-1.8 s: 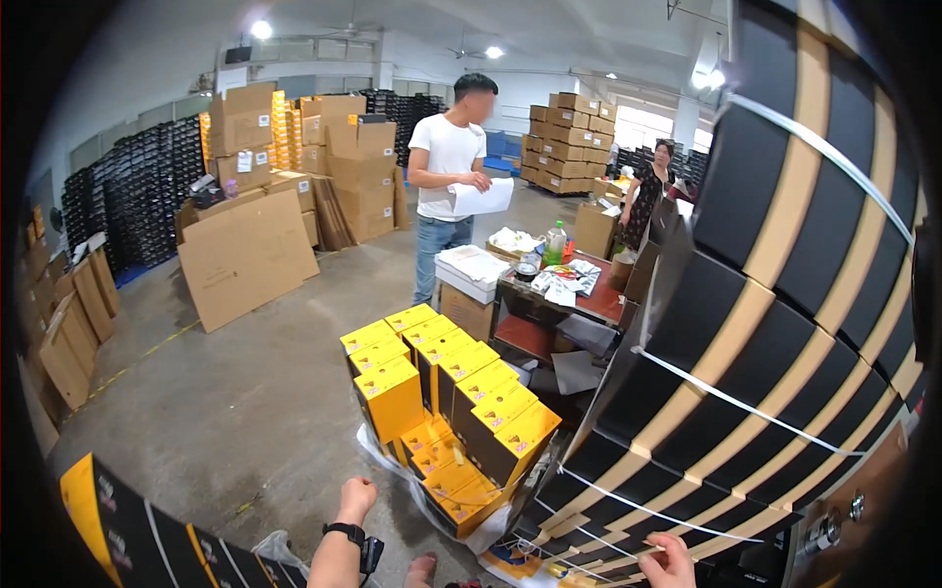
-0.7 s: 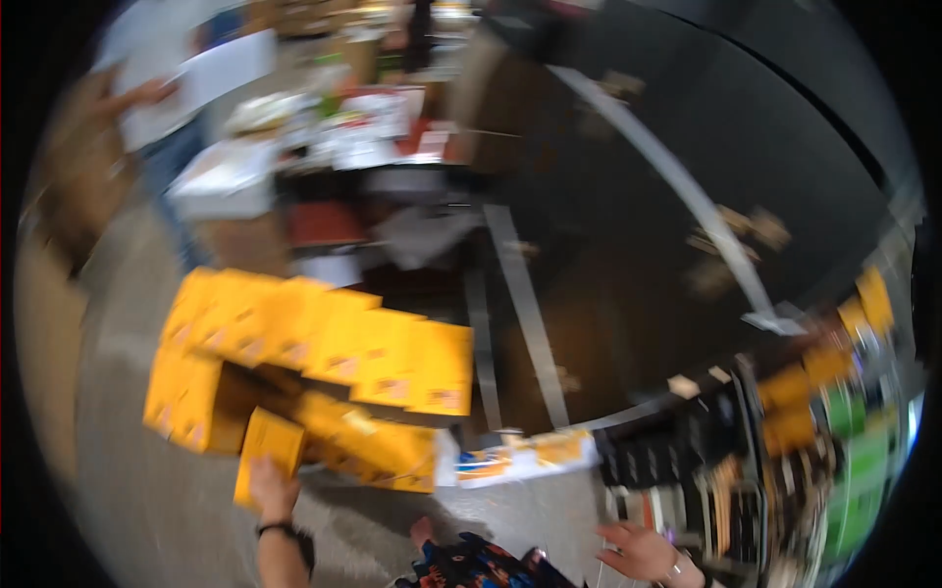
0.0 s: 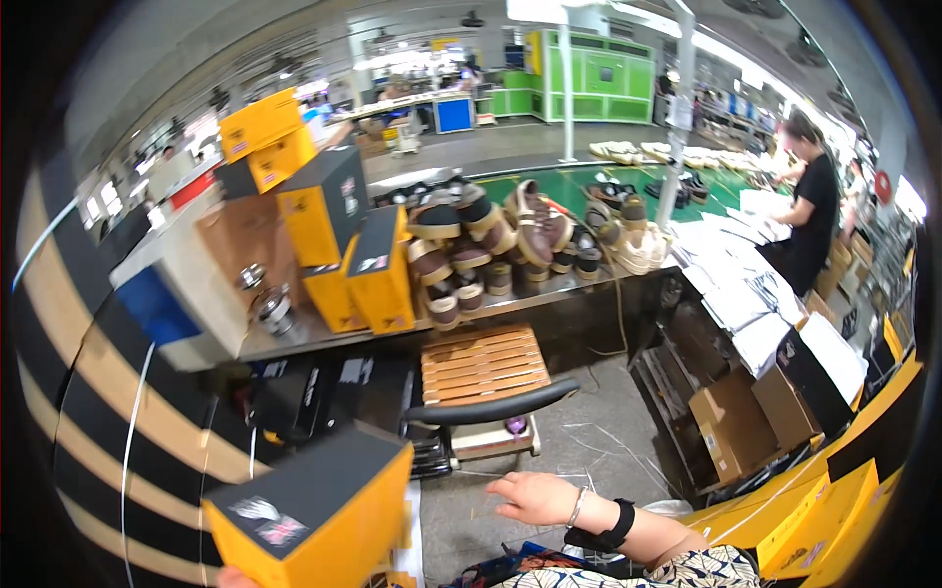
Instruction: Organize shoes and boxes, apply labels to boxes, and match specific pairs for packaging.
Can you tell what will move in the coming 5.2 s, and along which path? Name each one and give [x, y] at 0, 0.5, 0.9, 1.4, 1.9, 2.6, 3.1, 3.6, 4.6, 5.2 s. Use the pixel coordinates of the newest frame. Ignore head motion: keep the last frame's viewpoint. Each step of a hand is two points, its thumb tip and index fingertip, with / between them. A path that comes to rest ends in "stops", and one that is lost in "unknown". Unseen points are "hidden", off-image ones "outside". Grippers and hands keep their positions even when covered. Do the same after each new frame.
yellow and black shoebox: [312, 514] [440, 289] [508, 310] [488, 343] [496, 334] [502, 337] [498, 323] [501, 323] stops
white barcode label: hidden hidden [510, 191] [510, 191] [510, 191] [491, 182] [530, 256] [504, 304] [514, 314] [511, 317]
left hand: outside/[258, 584] [396, 295]/[354, 256] [510, 321]/[491, 293] [516, 351]/[493, 331] [530, 340]/[496, 334] [531, 341]/[499, 329] [510, 308]/[503, 310] [505, 306]/[500, 311] [516, 326]/[512, 334] [514, 329]/[510, 335]
right hand: [498, 512]/[490, 491] [636, 346]/[638, 332] [648, 257]/[647, 254] [577, 164]/[579, 164] [518, 191]/[518, 193] [502, 174]/[498, 174] [518, 234]/[509, 241] [515, 294]/[503, 293] [515, 293]/[503, 288] [513, 293]/[507, 284]

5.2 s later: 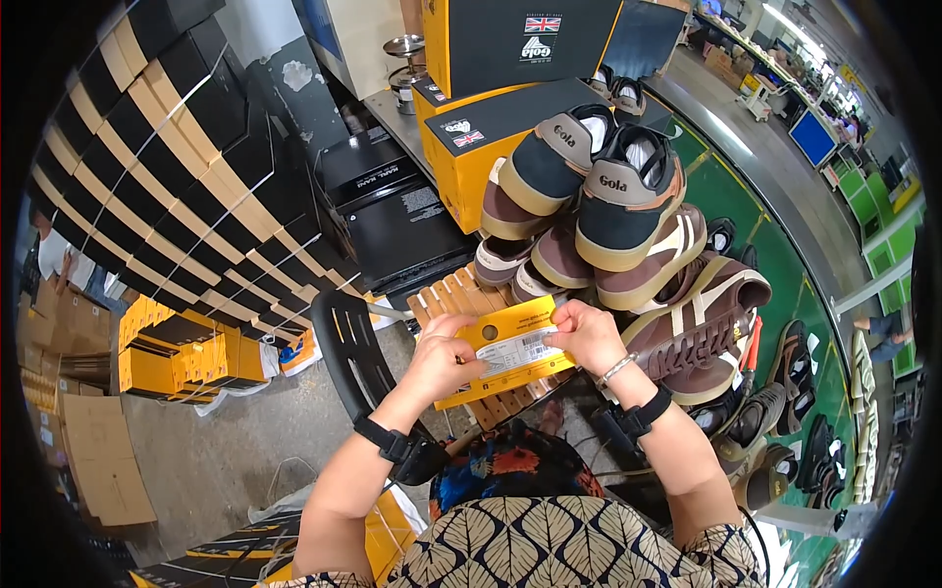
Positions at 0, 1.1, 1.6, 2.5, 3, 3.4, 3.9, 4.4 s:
yellow and black shoebox: [503, 350] [489, 353] [642, 265] [786, 162] [731, 148] [702, 162] [703, 153] [703, 153]
white barcode label: [518, 351] [499, 352] [659, 254] [803, 141] [736, 156] [710, 184] [718, 181] [718, 181]
red air blow gun: [752, 345] [752, 345] [739, 335] [739, 338] [793, 352] [782, 349] [787, 387] [781, 388]
left hand: [479, 367]/[468, 366] [447, 411]/[462, 365] unknown
right hand: [549, 341]/[560, 327] [527, 399]/[531, 358] [724, 361]/[733, 358] [716, 368]/[725, 366] [771, 372]/[781, 368] [765, 375]/[770, 362] [770, 402]/[776, 386] [769, 402]/[772, 388]

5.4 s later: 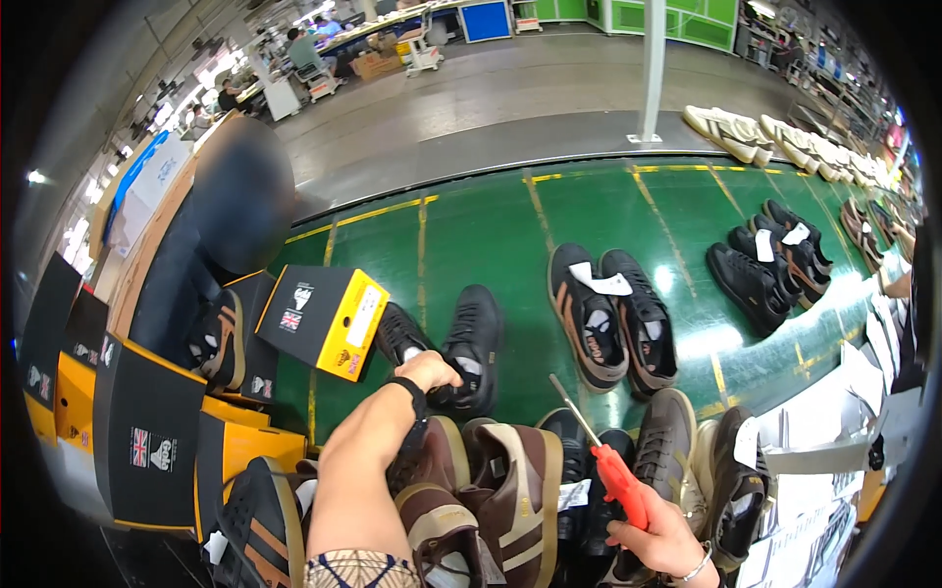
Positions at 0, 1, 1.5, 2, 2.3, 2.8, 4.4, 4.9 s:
red air blow gun: [620, 484] [510, 448] [492, 481] [514, 471] [514, 475] [606, 488] [627, 489] [586, 530]
pair of all-black sneakers: [442, 350] [367, 304] [302, 295] [309, 300] [309, 308] [251, 332] stops
left hand: [474, 378]/[449, 369] [340, 367]/[329, 353] [316, 308]/[301, 306] [330, 316]/[312, 316] [311, 316]/[302, 311] [114, 415]/[97, 402] unknown
right hand: [620, 533]/[625, 492] [525, 471]/[550, 436] [515, 514]/[538, 481] [527, 520]/[544, 492] [530, 519]/[548, 494] [610, 528]/[607, 494] [622, 513]/[661, 483] [563, 530]/[599, 480]

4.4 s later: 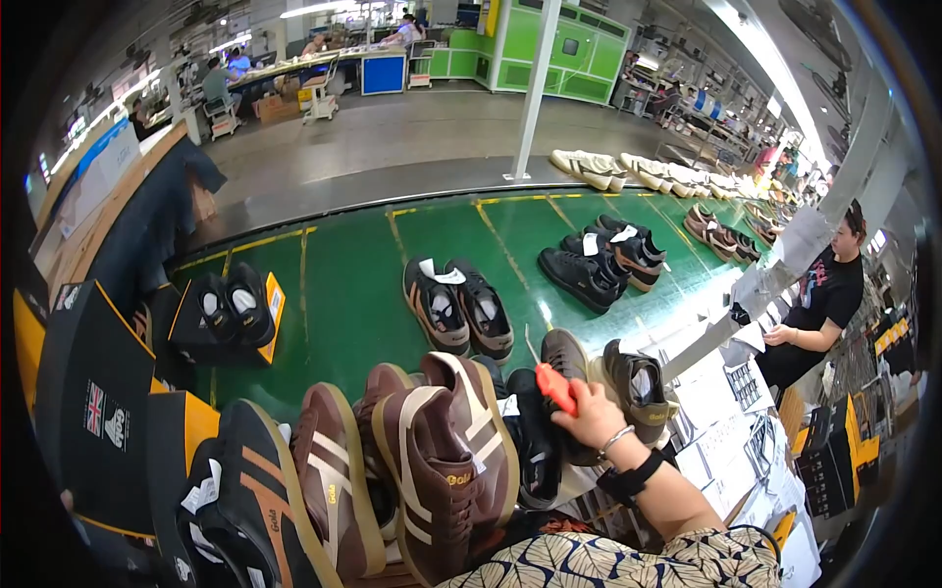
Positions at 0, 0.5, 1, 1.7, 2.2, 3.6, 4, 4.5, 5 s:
red air blow gun: [555, 388] [544, 378] [580, 365] stops
large yellow and black shoebox: hidden hidden [241, 180] [313, 305] [323, 292] [319, 300] [308, 304] [312, 309] [325, 299]
white barcode label: [442, 273] [442, 273] [442, 273] [427, 286] [419, 292] [343, 269] [337, 270] [338, 272] [350, 266]
right hand: [559, 416]/[579, 385] [524, 404]/[535, 357] [355, 260]/[303, 281] [396, 259]/[391, 284] [433, 287]/[439, 286] [362, 242]/[364, 237] [353, 250]/[352, 241] [328, 365]/[295, 313] [418, 303]/[403, 240]

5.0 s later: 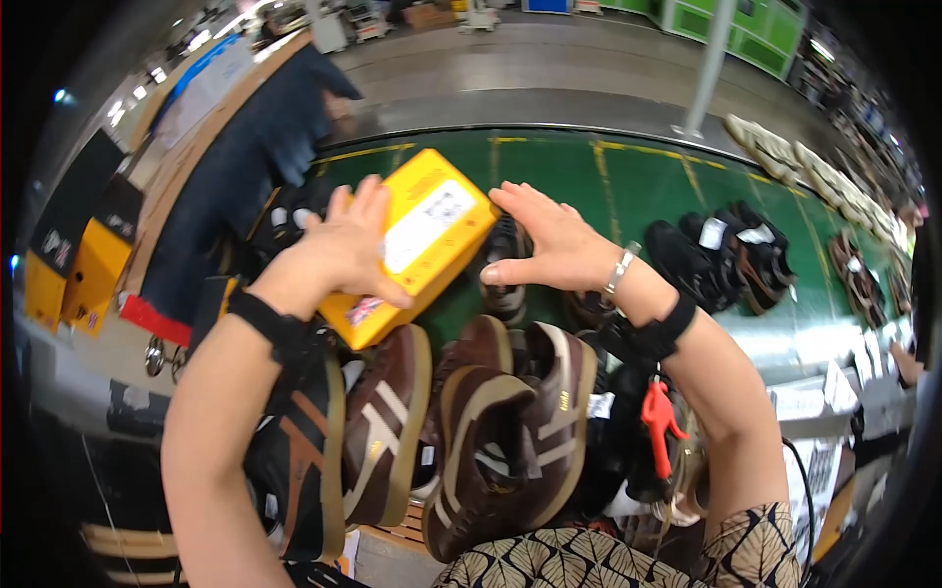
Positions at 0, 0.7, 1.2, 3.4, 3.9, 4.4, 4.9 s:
red air blow gun: [658, 423] [674, 379] [555, 262] hidden hidden [587, 447] [497, 415]
large yellow and black shoebox: [409, 243] [379, 186] [396, 261] hidden hidden hidden hidden
white barcode label: [427, 223] [409, 174] [440, 322] hidden hidden hidden hidden
pair of black sneakers with brown stripes: [537, 287] [537, 287] [537, 287] [394, 142] [83, 397] [81, 440] [62, 388]
left hand: [394, 308]/[381, 192] [376, 250]/[395, 169] [459, 258]/[454, 227] [428, 177]/[410, 166] [180, 334]/[164, 328] [175, 346]/[162, 343] [178, 341]/[173, 335]
right hand: [491, 284]/[498, 200] [653, 400]/[670, 345] [554, 276]/[573, 268] unknown

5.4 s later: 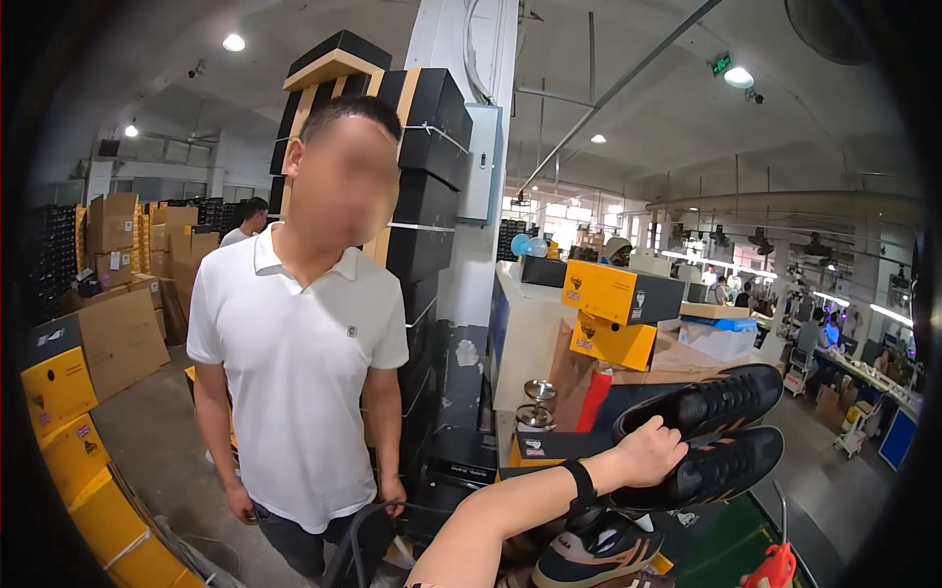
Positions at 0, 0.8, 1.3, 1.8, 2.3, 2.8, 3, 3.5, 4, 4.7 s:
red air blow gun: [771, 567] [780, 502] [768, 550] outside outside outside outside hidden hidden hidden
pair of black sneakers with brown stripes: [699, 437] [715, 454] [716, 447] [703, 481] [676, 496] [675, 488] stops
left hand: [669, 461]/[680, 444] [681, 472]/[693, 462] [706, 448]/[703, 442] [704, 460]/[694, 461] [694, 479]/[691, 472] [534, 483]/[525, 469] [506, 520]/[516, 488] [510, 481]/[526, 446] [513, 485]/[522, 461] [386, 517]/[378, 502]
right hand: [761, 578]/[776, 547] [766, 517]/[777, 506] [763, 554]/[770, 547] outside/[738, 587] outside outside outside unknown

